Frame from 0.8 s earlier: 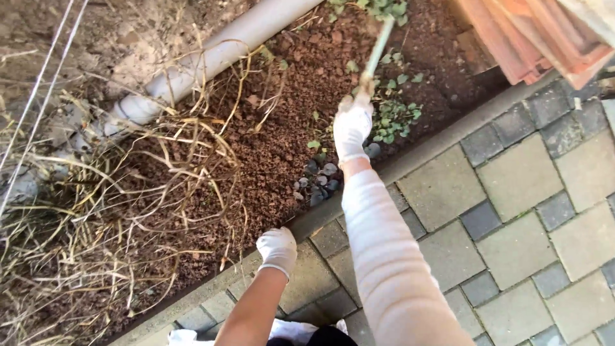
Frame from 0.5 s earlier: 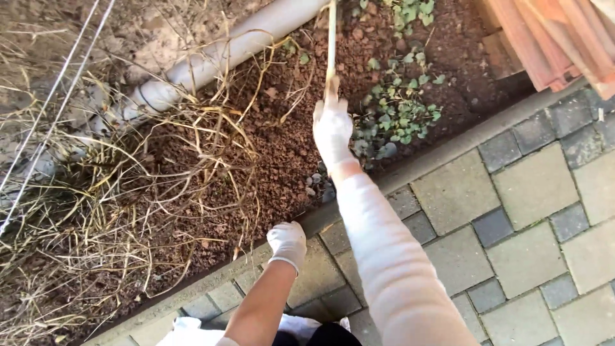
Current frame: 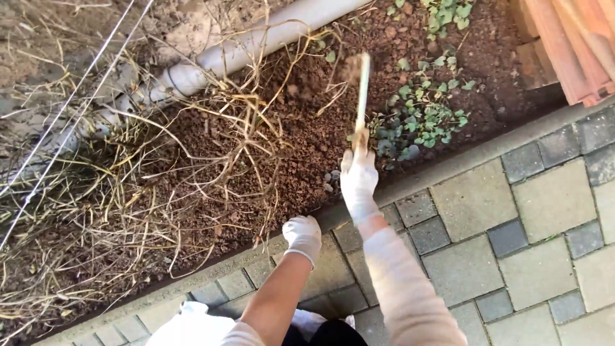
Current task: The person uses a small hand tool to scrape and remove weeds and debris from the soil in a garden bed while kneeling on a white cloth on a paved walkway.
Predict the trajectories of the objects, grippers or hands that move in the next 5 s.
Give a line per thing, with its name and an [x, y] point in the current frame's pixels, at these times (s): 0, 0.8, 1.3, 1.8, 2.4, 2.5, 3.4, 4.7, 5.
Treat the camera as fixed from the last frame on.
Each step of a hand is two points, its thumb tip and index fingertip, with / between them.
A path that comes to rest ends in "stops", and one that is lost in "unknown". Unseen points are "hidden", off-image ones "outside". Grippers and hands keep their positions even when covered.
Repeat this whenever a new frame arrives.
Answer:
small hand rake with pale shaft and wooden handle: [361, 111] [321, 178] [287, 226] [229, 278] [229, 269] [237, 256] [260, 241] [265, 239] [261, 246]
left hand: [308, 222]/[305, 229] [308, 225]/[307, 231] [297, 257]/[295, 253] [216, 292]/[195, 285] outside outside [177, 326]/[152, 332] [168, 326]/[145, 333] [169, 326]/[149, 335]
right hand: [343, 152]/[355, 139] [330, 219]/[333, 211] [310, 261]/[307, 246] [265, 302]/[259, 295] [252, 297]/[252, 270] [262, 294]/[267, 268] [272, 281]/[284, 266] [274, 283]/[285, 272] [274, 283]/[287, 275]

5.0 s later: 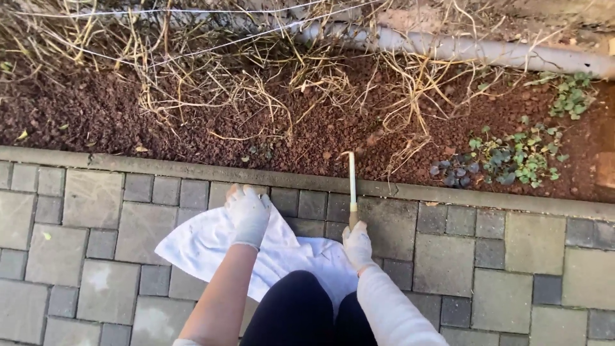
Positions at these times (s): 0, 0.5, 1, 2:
small hand rake with pale shaft and wooden handle: [353, 189] [353, 186] [350, 164] [325, 193]
left hand: [266, 198]/[249, 193] [266, 197]/[250, 192] [274, 196]/[253, 183] [312, 171]/[303, 189]
right hand: [347, 226]/[357, 226] [347, 222]/[357, 223] [357, 203]/[368, 192] [331, 195]/[298, 190]

